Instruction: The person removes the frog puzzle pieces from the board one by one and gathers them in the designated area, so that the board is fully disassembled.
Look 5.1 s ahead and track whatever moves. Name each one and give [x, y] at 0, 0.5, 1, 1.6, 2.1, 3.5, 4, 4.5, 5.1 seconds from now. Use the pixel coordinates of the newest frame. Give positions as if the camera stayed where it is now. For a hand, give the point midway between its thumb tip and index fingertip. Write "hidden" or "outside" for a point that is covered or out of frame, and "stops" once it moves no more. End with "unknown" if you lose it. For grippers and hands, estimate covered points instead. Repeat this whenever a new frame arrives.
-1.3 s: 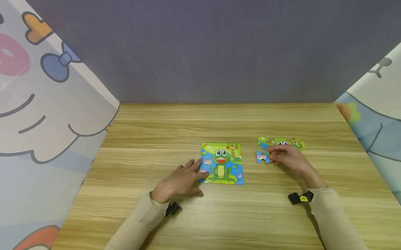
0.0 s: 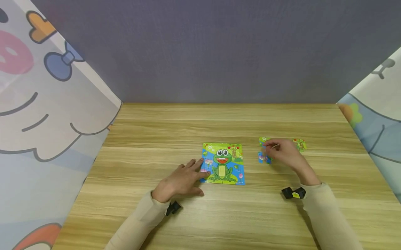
frog mouth puzzle piece: [222, 161] [222, 161] [222, 161] [222, 160] [222, 160] [229, 157] [250, 155] [266, 157] [284, 160]
left hand: [206, 187] [206, 187] [209, 189] [214, 193] [214, 193] unknown
right hand: [266, 149] [232, 152] [221, 161] [221, 163] [221, 163] [231, 150] [254, 149] [273, 151] [291, 156]

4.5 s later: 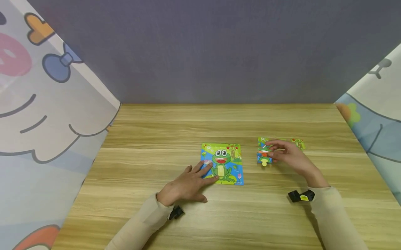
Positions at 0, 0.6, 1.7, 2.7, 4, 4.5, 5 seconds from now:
frog mouth puzzle piece: [264, 157] [282, 160] stops
right hand: [271, 151] [289, 156] [291, 155] [239, 155] [230, 164] [233, 163] [236, 159]

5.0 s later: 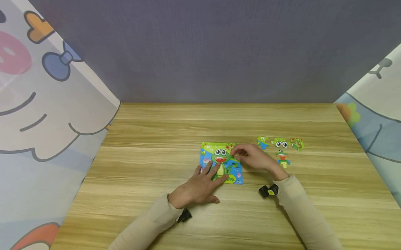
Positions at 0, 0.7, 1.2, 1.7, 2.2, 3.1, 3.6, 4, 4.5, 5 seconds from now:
blue and green puzzle edge piece: [234, 160] [253, 159] [278, 157] [296, 159] [305, 161] stops
right hand: [235, 158] [257, 155] [285, 153] [304, 155] [313, 156] [313, 154] [304, 150] [278, 147] [228, 161] [209, 172]

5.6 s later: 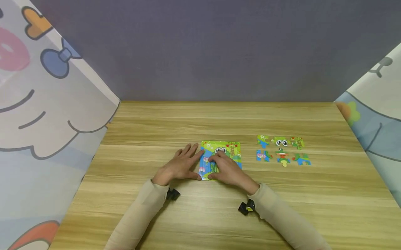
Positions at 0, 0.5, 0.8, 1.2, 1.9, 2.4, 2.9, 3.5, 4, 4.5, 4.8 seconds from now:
corner puzzle piece with lotus and lily pad: [206, 173] [206, 173] [206, 173] [207, 172] [207, 170] [229, 164] [247, 169] [265, 174] stops
right hand: [207, 172] [207, 172] [207, 173] [207, 173] [211, 166] [232, 159] [251, 164] [270, 170] [270, 170] [271, 164] [258, 160]

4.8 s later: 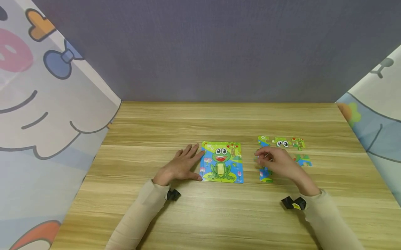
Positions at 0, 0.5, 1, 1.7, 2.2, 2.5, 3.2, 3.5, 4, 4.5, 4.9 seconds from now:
frog belly puzzle piece: [221, 174] [221, 174] [221, 174] [221, 174] [220, 173] [220, 172] [228, 165] [241, 164] [262, 166] [278, 170] [285, 173]
right hand: [259, 161] [231, 162] [220, 169] [223, 177] [223, 176] [223, 176] [232, 164] [246, 163] [269, 163] [287, 167] [294, 172]

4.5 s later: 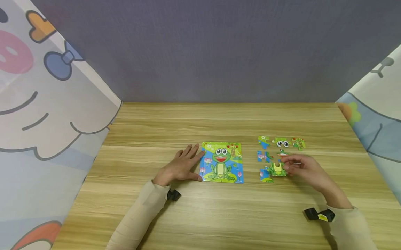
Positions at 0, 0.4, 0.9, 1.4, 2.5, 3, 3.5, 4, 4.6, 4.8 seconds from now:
frog belly puzzle piece: [278, 170] [285, 173] [286, 175] stops
right hand: [287, 167] [294, 172] [296, 174] [295, 175] [289, 163] [254, 160] [233, 168] [232, 174] stops

